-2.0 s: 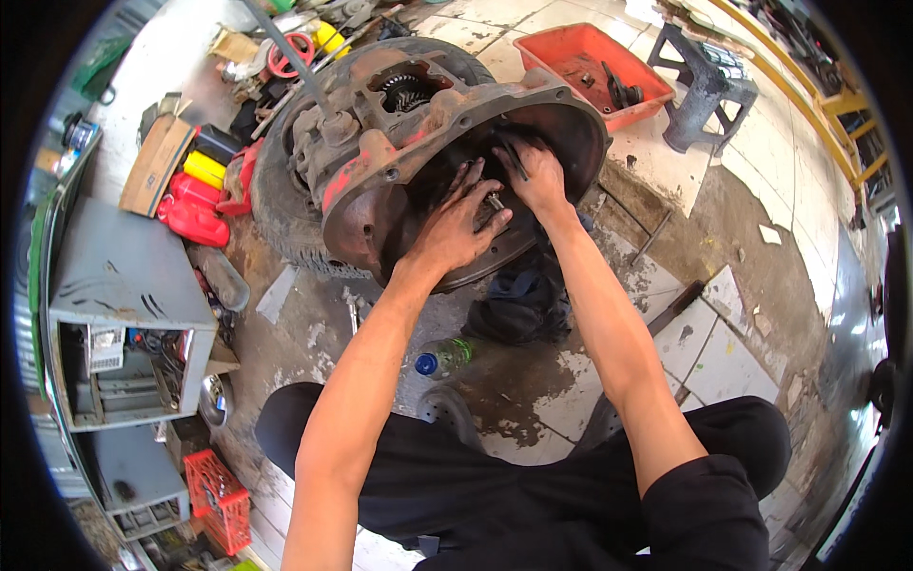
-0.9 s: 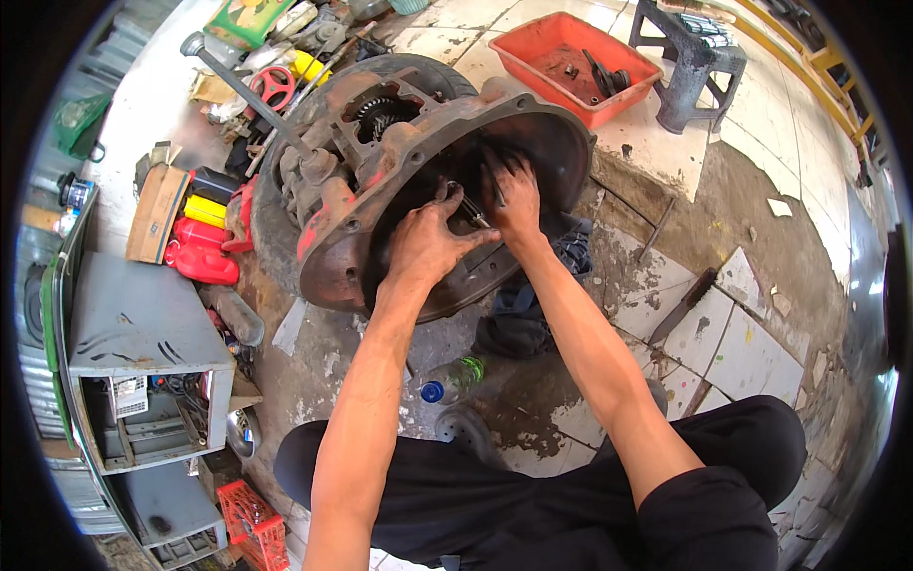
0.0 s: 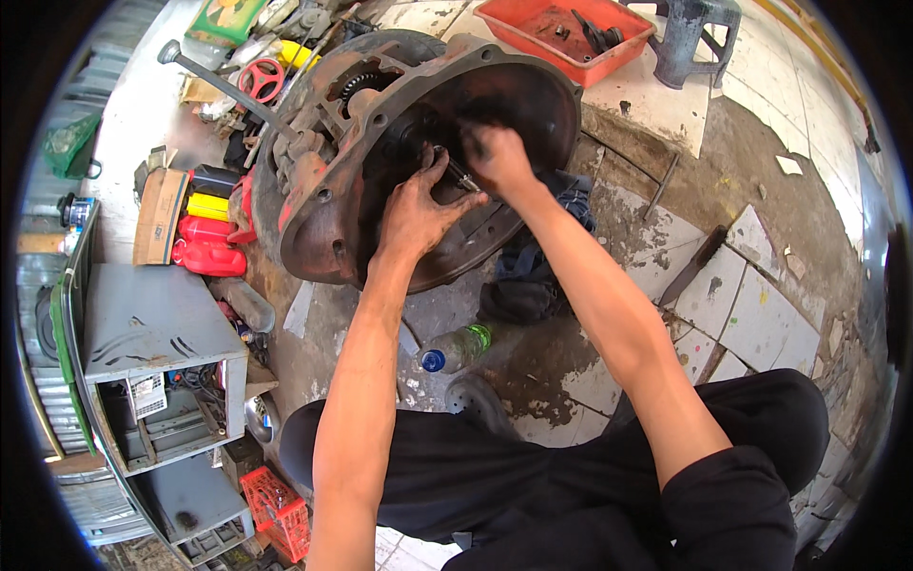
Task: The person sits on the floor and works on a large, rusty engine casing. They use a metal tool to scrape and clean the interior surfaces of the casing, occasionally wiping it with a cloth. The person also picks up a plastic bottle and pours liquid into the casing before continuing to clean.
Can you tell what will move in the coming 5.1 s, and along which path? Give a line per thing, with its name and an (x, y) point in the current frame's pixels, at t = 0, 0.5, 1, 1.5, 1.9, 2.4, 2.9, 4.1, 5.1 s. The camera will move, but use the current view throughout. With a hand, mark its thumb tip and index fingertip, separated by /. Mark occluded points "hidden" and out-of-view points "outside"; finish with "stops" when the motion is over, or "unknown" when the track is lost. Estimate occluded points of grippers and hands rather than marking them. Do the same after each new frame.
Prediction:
thin metal scraping tool: (476, 146) (481, 133) (493, 126) (475, 141) (476, 141) (488, 130) (478, 138) (475, 135) (468, 128)

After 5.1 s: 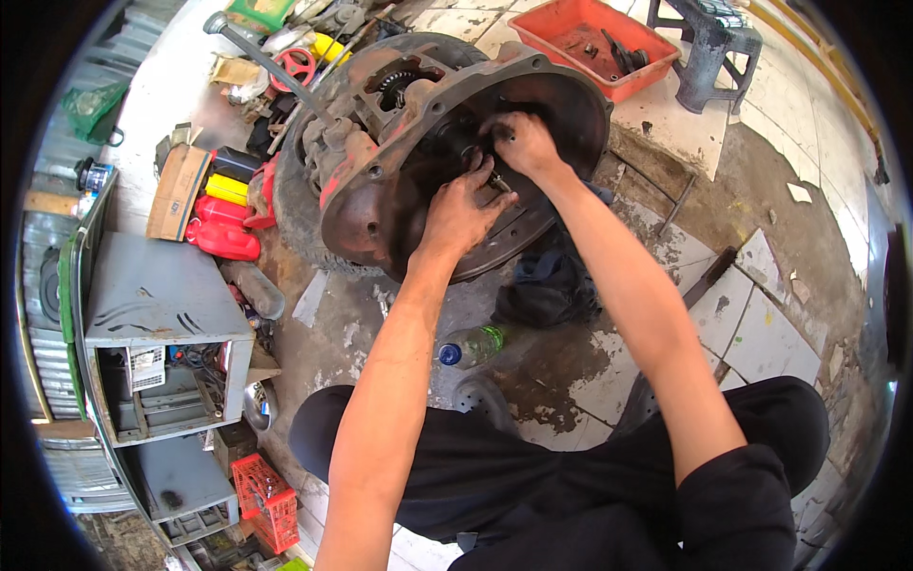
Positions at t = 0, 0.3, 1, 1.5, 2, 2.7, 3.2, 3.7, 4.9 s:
thin metal scraping tool: (501, 133) (510, 120) (547, 154) (537, 143) (531, 151) (486, 142) (474, 153) (468, 155) (471, 148)
right hand: (500, 132)/(487, 123) (492, 129)/(479, 124) (530, 141)/(516, 138) (514, 127)/(502, 119) (514, 129)/(508, 113) (461, 128)/(463, 124) (459, 134)/(464, 123) (458, 128)/(462, 122) (461, 123)/(463, 128)

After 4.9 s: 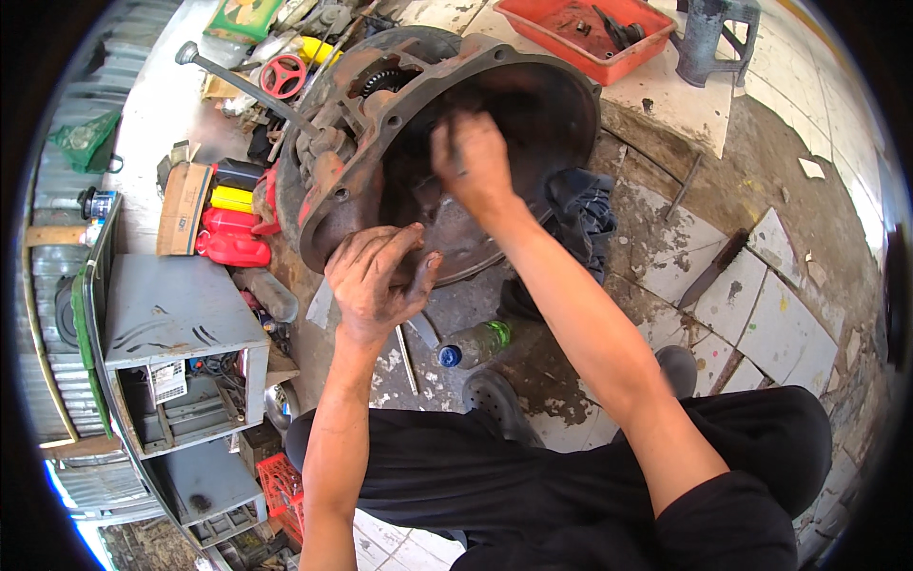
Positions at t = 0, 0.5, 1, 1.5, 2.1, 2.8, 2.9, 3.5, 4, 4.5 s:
thin metal scraping tool: (454, 148) (452, 155) (452, 142) (457, 147) (438, 177) (448, 159) (450, 157) (446, 156) (451, 168) (450, 185)
left hand: (428, 246)/(417, 230) (416, 243)/(407, 224) (418, 195)/(388, 170) (388, 193)/(367, 181) (359, 196)/(346, 187) (331, 213)/(331, 194) (332, 212)/(332, 194) (343, 209)/(343, 189) (357, 207)/(342, 187) (359, 212)/(355, 192)
right hand: (439, 124)/(444, 129) (444, 120)/(447, 130) (439, 113)/(443, 119) (431, 122)/(429, 128) (405, 148)/(397, 147) (411, 142)/(390, 150) (420, 137)/(398, 143) (416, 139)/(398, 145) (417, 153)/(402, 158) (413, 168)/(400, 172)

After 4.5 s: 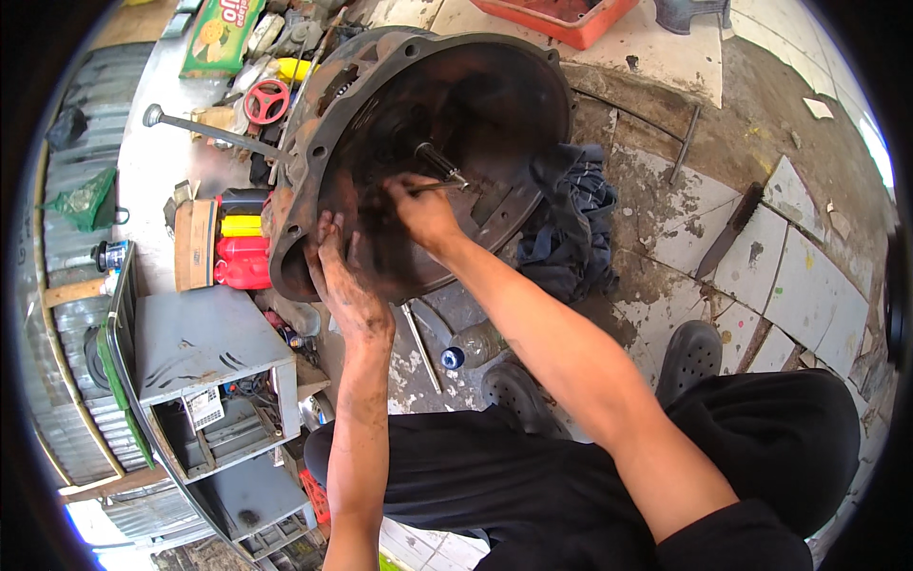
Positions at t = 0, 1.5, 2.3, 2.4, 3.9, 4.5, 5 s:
thin metal scraping tool: (427, 187) (398, 184) (423, 202) (417, 201) (414, 242) (422, 175) (422, 176)
left hand: (330, 237)/(327, 216) (319, 248)/(318, 225) (272, 291)/(307, 286) (270, 302)/(305, 294) (252, 238)/(270, 213) (259, 241)/(270, 217) (257, 245)/(268, 220)
right hand: (386, 178)/(376, 184) (387, 175)/(384, 180) (391, 194)/(387, 198) (388, 195)/(383, 200) (387, 241)/(382, 224) (375, 165)/(368, 165) (373, 168)/(366, 170)

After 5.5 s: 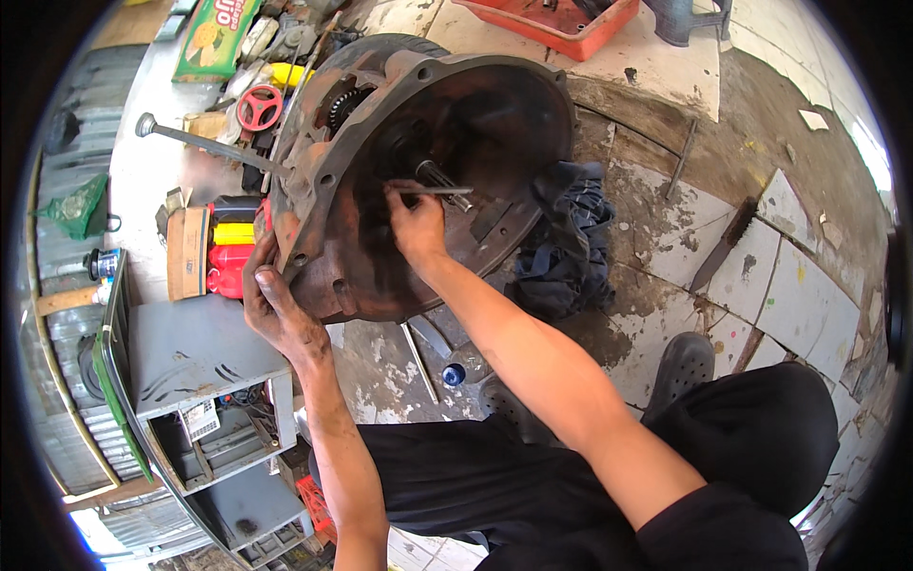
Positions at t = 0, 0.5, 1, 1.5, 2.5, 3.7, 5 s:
thin metal scraping tool: (427, 190) (431, 204) (424, 181) (431, 186) (433, 189) (428, 196) (418, 214)

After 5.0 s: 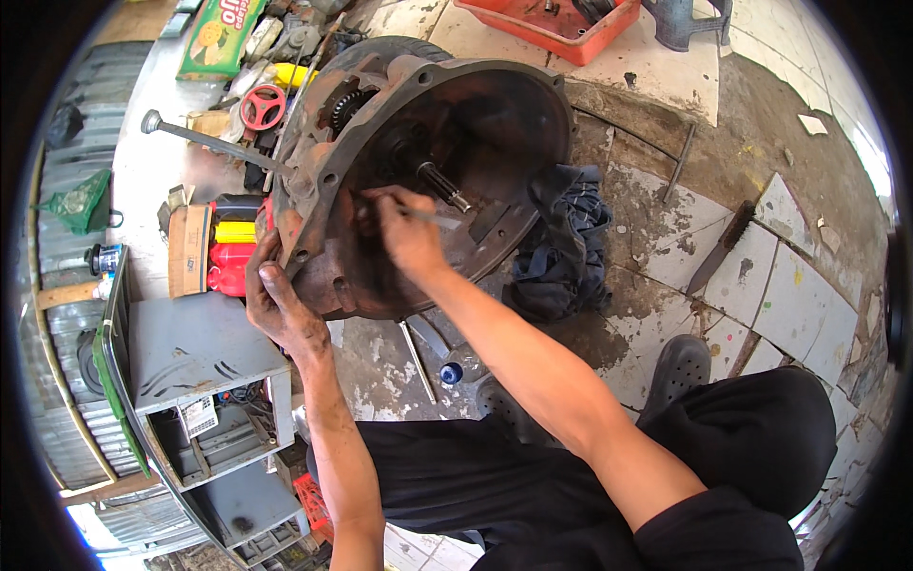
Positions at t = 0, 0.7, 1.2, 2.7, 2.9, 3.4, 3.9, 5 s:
thin metal scraping tool: (419, 214) (419, 196) (411, 223) (412, 176) (439, 155) (418, 165) (412, 189) (421, 207)
left hand: (264, 264)/(273, 233) (265, 262)/(272, 234) (269, 252)/(279, 226) (262, 264)/(273, 236) (262, 261)/(271, 234) (264, 263)/(268, 238) (261, 254)/(270, 235) (281, 239)/(276, 227)
right hand: (381, 189)/(374, 188) (378, 164)/(369, 187) (382, 215)/(374, 208) (396, 183)/(387, 172) (411, 160)/(404, 147) (399, 170)/(389, 163) (383, 170)/(371, 179) (397, 192)/(384, 191)

